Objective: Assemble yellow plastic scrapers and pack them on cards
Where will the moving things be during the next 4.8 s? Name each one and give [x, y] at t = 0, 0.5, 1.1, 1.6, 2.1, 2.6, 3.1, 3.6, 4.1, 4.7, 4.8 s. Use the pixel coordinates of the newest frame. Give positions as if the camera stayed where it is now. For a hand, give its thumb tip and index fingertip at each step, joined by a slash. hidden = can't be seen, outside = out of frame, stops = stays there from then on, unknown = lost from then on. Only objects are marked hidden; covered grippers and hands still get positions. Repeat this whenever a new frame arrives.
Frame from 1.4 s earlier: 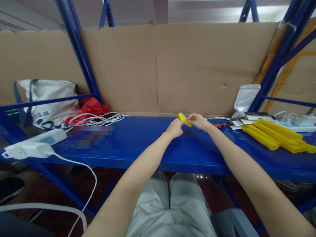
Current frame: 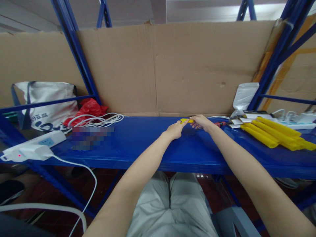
yellow plastic scraper: [183, 122] [183, 122] [182, 127] [180, 129] [180, 129] [180, 129] [180, 129] [180, 129] [180, 129] [176, 127] [176, 129]
left hand: [179, 130]/[188, 120] [178, 131]/[188, 121] [178, 133]/[188, 128] [181, 132]/[187, 130] [181, 132]/[187, 129] [181, 132]/[187, 129] [180, 132]/[187, 129] [180, 132]/[187, 129] [180, 132]/[188, 129] [180, 124]/[177, 111] [181, 126]/[177, 114]
right hand: [189, 119]/[189, 122] [189, 120]/[189, 122] [199, 120]/[197, 123] [209, 123]/[206, 119] [205, 123]/[203, 121] [203, 123]/[200, 122] [202, 122]/[198, 122] [198, 124]/[196, 125] [197, 125]/[193, 126] stops

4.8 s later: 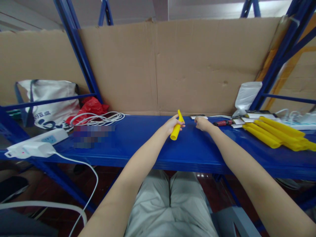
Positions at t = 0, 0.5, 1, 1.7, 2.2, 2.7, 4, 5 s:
left hand: [182, 125]/[178, 113] [184, 128]/[180, 116] [184, 129]/[184, 117] [184, 131]/[185, 118] [185, 131]/[186, 118] [185, 131]/[186, 117] [187, 131]/[186, 120] [180, 127]/[176, 117]
right hand: [198, 125]/[194, 123] [198, 125]/[194, 123] [191, 120]/[189, 116] [187, 119]/[188, 115] [187, 119]/[188, 116] [187, 119]/[188, 118] [187, 119]/[189, 122] [219, 123]/[218, 119]

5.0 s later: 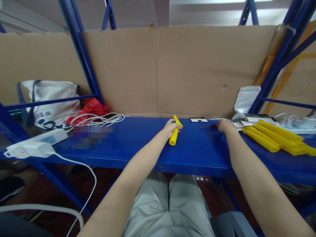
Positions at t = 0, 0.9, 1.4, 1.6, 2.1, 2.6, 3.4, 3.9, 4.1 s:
red and black screwdriver: [216, 126] [213, 126] [207, 126] [206, 126] [202, 125] [195, 127] [192, 126] [199, 115] [200, 110]
right hand: [219, 126]/[218, 122] [214, 127]/[214, 123] [207, 127]/[208, 121] [205, 127]/[209, 123] [208, 129]/[209, 128] [201, 124]/[202, 125] [196, 129]/[199, 131] [207, 104]/[207, 106] [214, 98]/[212, 103]

